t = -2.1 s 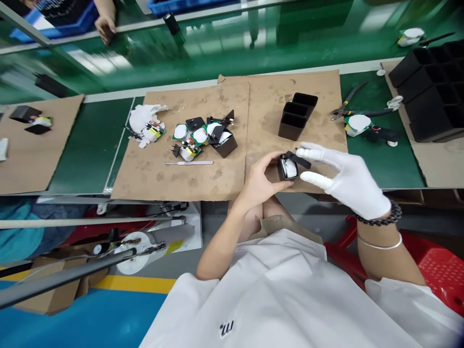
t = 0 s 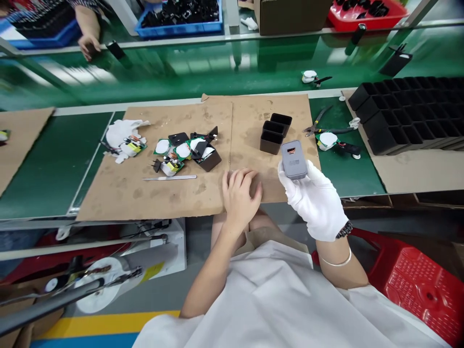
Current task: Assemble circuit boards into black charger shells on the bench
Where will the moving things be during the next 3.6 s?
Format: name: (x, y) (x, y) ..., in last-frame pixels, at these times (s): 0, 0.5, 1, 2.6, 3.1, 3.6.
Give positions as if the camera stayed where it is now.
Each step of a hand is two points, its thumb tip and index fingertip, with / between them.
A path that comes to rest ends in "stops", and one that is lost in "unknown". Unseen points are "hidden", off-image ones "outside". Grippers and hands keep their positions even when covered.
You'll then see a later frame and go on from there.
black charger shell: (293, 159) (282, 173) (263, 199) (235, 208) (236, 209) (246, 210)
circuit board with black plug cap: hidden hidden (270, 195) (240, 203) (242, 204) (250, 204)
black and yellow pliers: (320, 128) (320, 128) (320, 128) (287, 201) (271, 213) (274, 213)
left hand: (257, 183)/(259, 176) (265, 191)/(255, 166) (265, 209)/(270, 191) (214, 199)/(235, 193) (223, 195)/(236, 187) (263, 224)/(246, 197)
right hand: (302, 160)/(287, 163) (281, 178)/(295, 176) (264, 200)/(263, 189) (317, 228)/(281, 214) (290, 249)/(269, 214) (288, 238)/(270, 212)

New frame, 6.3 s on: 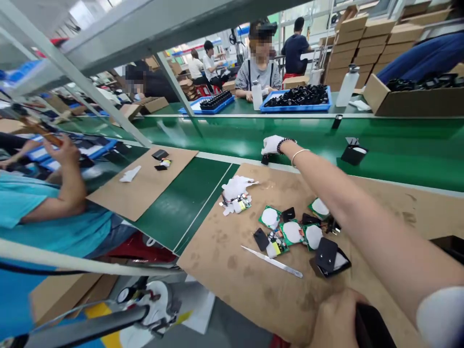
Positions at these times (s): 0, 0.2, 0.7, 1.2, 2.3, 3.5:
black charger shell: (373, 327) (370, 334) (367, 337) (363, 332) outside hidden
circuit board with black plug cap: (267, 157) (301, 158) outside outside outside hidden
left hand: outside/(371, 315) outside/(369, 313) outside/(368, 321) outside/(367, 321) outside unknown
right hand: (260, 158)/(264, 152) (290, 156)/(296, 152) outside outside outside unknown

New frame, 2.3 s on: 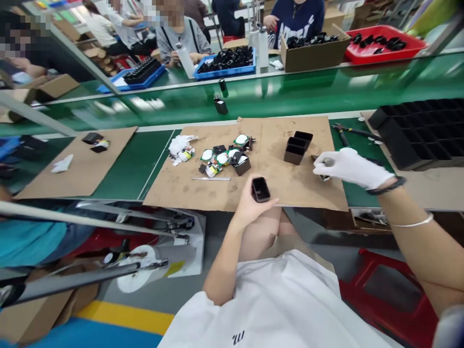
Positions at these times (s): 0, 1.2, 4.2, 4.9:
black charger shell: (260, 189) (278, 216) (274, 210) (273, 195)
circuit board with black plug cap: (324, 169) (301, 215) (286, 210) (277, 195)
left hand: (277, 199)/(264, 182) (295, 231)/(296, 198) (302, 229)/(288, 199) (292, 201)/(279, 181)
right hand: (311, 171)/(316, 172) (294, 240)/(307, 225) (284, 224)/(288, 218) (273, 216)/(271, 194)

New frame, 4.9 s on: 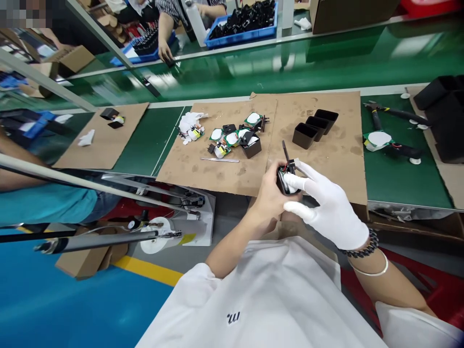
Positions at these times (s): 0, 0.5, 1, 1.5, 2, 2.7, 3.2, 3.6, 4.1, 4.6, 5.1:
black charger shell: (284, 181) (306, 195) (308, 212) (303, 192) (320, 170) (316, 172) (314, 172) (312, 174) (323, 172) (317, 170) (322, 171)
circuit board with black plug cap: (289, 181) (311, 194) (310, 199) (308, 188) (323, 168) hidden hidden hidden hidden hidden hidden
left hand: (306, 189)/(293, 167) (321, 214)/(322, 187) (295, 206)/(345, 209) (327, 204)/(316, 178) (339, 179)/(323, 153) (320, 188)/(320, 158) (317, 182)/(320, 167) (315, 182)/(321, 170) (297, 180)/(304, 160) (303, 170)/(308, 160) (318, 162)/(328, 157)
right hand: (283, 203)/(283, 179) (312, 181)/(312, 157) (320, 213)/(307, 201) (314, 191)/(309, 189) (331, 166)/(329, 160) (319, 168)/(317, 164) (321, 171)/(315, 170) (322, 174)/(318, 177) (320, 177)/(316, 169) (317, 176)/(314, 168) (324, 177)/(322, 175)

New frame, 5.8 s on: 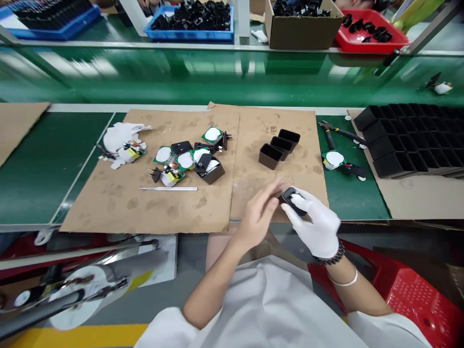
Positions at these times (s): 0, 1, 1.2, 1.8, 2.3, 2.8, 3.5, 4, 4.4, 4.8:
black charger shell: (291, 201) (287, 199) (285, 199) (295, 197) (285, 198) (287, 199) (293, 212) (294, 210) (284, 205) (285, 200)
left hand: (275, 198)/(281, 179) (276, 202)/(284, 187) (270, 201)/(281, 186) (273, 199)/(292, 188) (253, 200)/(278, 184) (279, 214)/(280, 180) (301, 219)/(297, 194) (299, 216)/(295, 193) (284, 211)/(284, 189) (259, 204)/(248, 181)
right hand: (286, 204)/(287, 197) (282, 202)/(279, 190) (282, 203)/(278, 190) (285, 200)/(286, 194) (280, 200)/(280, 190) (285, 205)/(293, 185) (296, 219)/(312, 187) (293, 215)/(300, 193) (279, 204)/(278, 190) (283, 200)/(284, 185)

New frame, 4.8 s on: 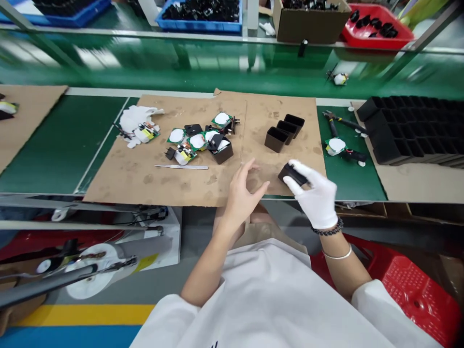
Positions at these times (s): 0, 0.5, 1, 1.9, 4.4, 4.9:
black charger shell: (291, 176) (294, 174) (310, 173) (267, 177) (211, 134) (166, 95)
left hand: (266, 182)/(257, 159) (264, 181)/(259, 162) (262, 181)/(260, 163) (281, 184)/(271, 165) (206, 147)/(219, 126) (121, 75)/(171, 56)
right hand: (290, 177)/(291, 162) (288, 176)/(297, 156) (325, 167)/(306, 163) (318, 84)/(316, 66) unknown

